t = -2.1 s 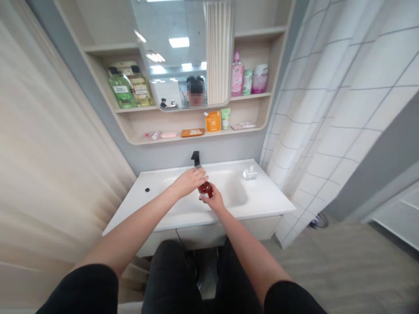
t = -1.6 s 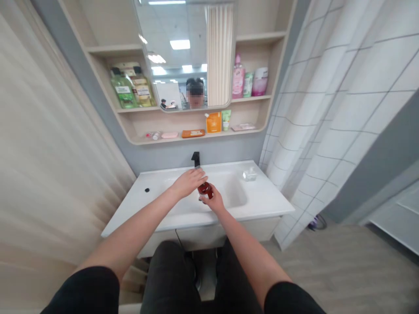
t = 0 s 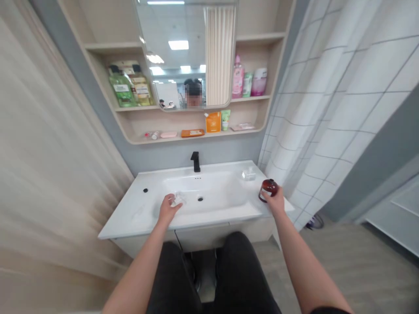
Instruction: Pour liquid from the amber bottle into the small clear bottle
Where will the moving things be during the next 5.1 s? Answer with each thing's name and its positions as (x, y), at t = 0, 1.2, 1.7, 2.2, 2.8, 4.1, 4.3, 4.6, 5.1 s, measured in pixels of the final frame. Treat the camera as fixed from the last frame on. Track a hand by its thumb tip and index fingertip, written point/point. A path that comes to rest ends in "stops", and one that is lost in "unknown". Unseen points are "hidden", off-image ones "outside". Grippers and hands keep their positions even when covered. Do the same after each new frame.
small clear square bottle: (178, 199) (122, 209) (128, 210) (128, 210) (128, 210) (166, 222) (189, 240) (199, 254) (212, 269)
white pump cap with tube: hidden hidden (138, 213) (120, 212) (101, 202) (169, 214) (196, 227) (200, 233) (203, 237)
left hand: (181, 203)/(173, 196) (124, 214)/(110, 211) (142, 214)/(138, 210) (125, 212)/(120, 211) (104, 201)/(101, 196) (175, 224)/(174, 206) (201, 239)/(204, 218) (197, 236)/(206, 223) (203, 243)/(211, 228)

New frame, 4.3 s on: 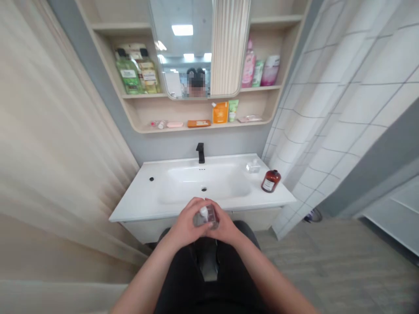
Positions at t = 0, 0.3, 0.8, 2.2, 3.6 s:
small clear square bottle: (206, 218) (216, 229) (228, 241) (219, 211) (214, 219)
white pump cap with tube: (204, 212) (212, 221) (223, 230) (220, 202) (210, 217)
left hand: (209, 223)/(212, 204) (206, 220)/(215, 209) (212, 226)/(219, 213) (206, 219)/(214, 204) (203, 223)/(210, 220)
right hand: (201, 236)/(205, 201) (206, 244)/(209, 209) (209, 246)/(213, 209) (215, 232)/(212, 204) (211, 240)/(208, 209)

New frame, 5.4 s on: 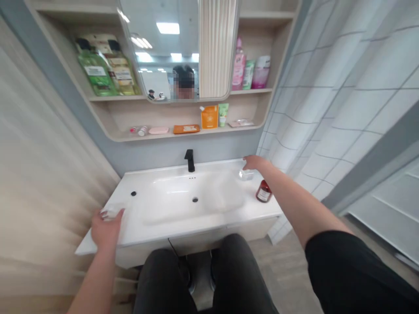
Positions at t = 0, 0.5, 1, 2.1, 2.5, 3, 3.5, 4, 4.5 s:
small clear square bottle: (246, 174) (245, 174) (227, 179) (194, 258) (192, 273) (192, 273) (193, 270) (195, 267) (196, 267)
white pump cap with tube: hidden hidden hidden (193, 236) (190, 246) stops
right hand: (245, 169)/(243, 161) (246, 171)/(246, 165) (230, 172)/(231, 170) (190, 273)/(195, 239) (189, 289)/(194, 251) (188, 288)/(193, 248) (189, 288)/(193, 250) (191, 284)/(196, 249) (192, 284)/(197, 249)

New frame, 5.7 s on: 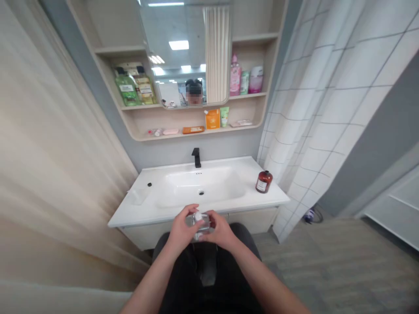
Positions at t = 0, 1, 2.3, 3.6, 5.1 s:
white pump cap with tube: (198, 216) (196, 212) (188, 211) (136, 213) (140, 207)
left hand: (201, 221)/(198, 207) (197, 216)/(196, 205) (189, 214)/(188, 207) (138, 216)/(135, 214) (193, 224)/(190, 208)
right hand: (197, 240)/(202, 219) (198, 240)/(202, 219) (196, 235)/(200, 217) (199, 231)/(204, 213) (197, 230)/(203, 211)

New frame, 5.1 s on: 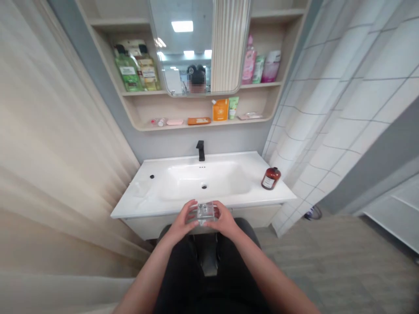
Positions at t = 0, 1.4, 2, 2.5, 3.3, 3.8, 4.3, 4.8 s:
amber bottle with white label: (270, 179) (253, 178) (205, 181) (203, 183) stops
small clear square bottle: (206, 212) (186, 182) stops
left hand: (198, 220)/(195, 203) (191, 186)/(184, 179) (191, 186)/(183, 179) (193, 187)/(185, 177) stops
right hand: (203, 225)/(208, 206) (246, 179)/(256, 172) (202, 186)/(205, 173) (202, 192)/(202, 179) (203, 194)/(199, 181) stops

